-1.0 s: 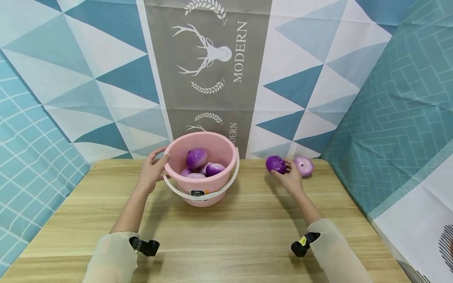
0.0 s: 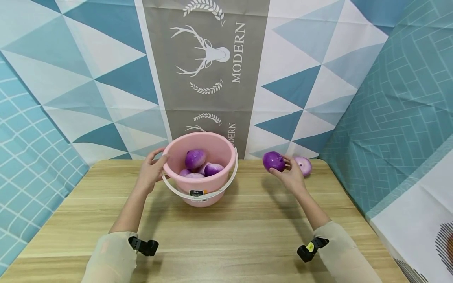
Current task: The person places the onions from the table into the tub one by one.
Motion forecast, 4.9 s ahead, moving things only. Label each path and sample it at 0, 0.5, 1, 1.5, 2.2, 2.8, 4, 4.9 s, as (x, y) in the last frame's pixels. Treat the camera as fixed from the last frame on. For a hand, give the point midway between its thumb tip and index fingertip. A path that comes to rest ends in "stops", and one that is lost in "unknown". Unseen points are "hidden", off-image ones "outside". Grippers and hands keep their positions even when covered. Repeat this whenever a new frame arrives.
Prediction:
dark purple onion: (273, 162) (270, 159) (267, 156) (262, 152) (254, 149) (246, 145) (228, 139) (216, 140)
right hand: (274, 163) (272, 160) (268, 156) (263, 152) (255, 149) (247, 145) (228, 139) (216, 139)

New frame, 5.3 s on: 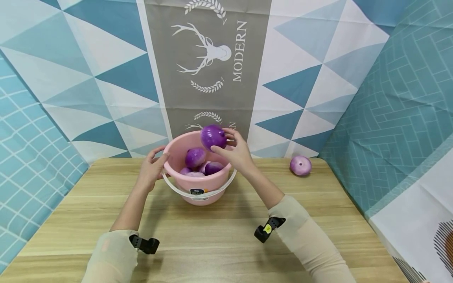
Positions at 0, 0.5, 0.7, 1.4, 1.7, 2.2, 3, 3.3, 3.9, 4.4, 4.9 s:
dark purple onion: (213, 138) (208, 138) (206, 138) (199, 137) (197, 136) (196, 137) (193, 141) (184, 164) stops
right hand: (213, 138) (207, 138) (206, 138) (199, 136) (197, 136) (195, 136) (194, 138) (193, 139) (195, 139) (203, 137) (216, 135)

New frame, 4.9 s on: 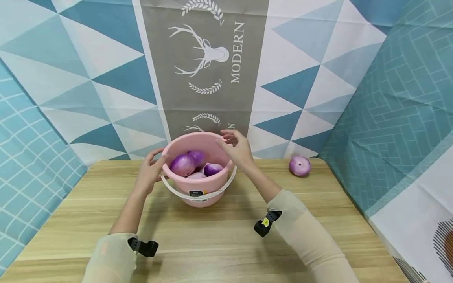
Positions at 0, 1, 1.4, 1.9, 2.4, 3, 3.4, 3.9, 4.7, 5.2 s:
right hand: (215, 137) (251, 138) (265, 140) (280, 146) (297, 153) (306, 160) (305, 163) (304, 164) (302, 164) (298, 165)

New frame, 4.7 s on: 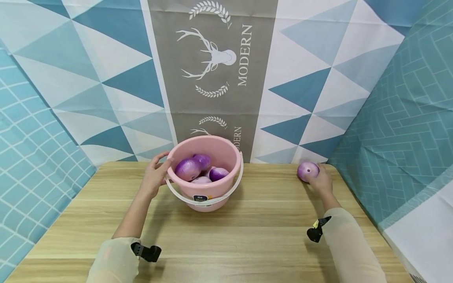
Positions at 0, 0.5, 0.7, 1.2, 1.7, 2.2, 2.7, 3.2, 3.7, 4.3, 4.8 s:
pale purple onion: (308, 171) (307, 171) (306, 172) (305, 172) (309, 169) (313, 165) (312, 163) (312, 160) (309, 157) (304, 156) (297, 155)
right hand: (311, 170) (307, 171) (306, 171) (305, 172) (310, 169) (313, 165) (313, 163) (313, 159) (309, 156) (303, 155) (296, 154)

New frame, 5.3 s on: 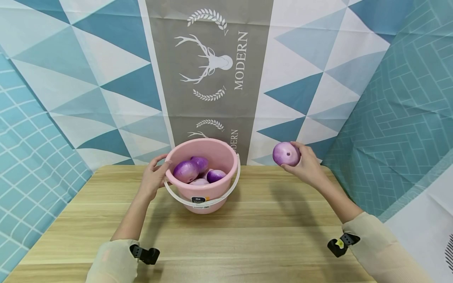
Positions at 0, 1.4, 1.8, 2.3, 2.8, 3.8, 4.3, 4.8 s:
pale purple onion: (286, 155) (265, 151) (258, 149) (248, 147) (239, 148) (227, 148) (221, 150) (217, 151)
right hand: (285, 155) (263, 152) (255, 149) (244, 147) (236, 148) (223, 148) (217, 149) (212, 149)

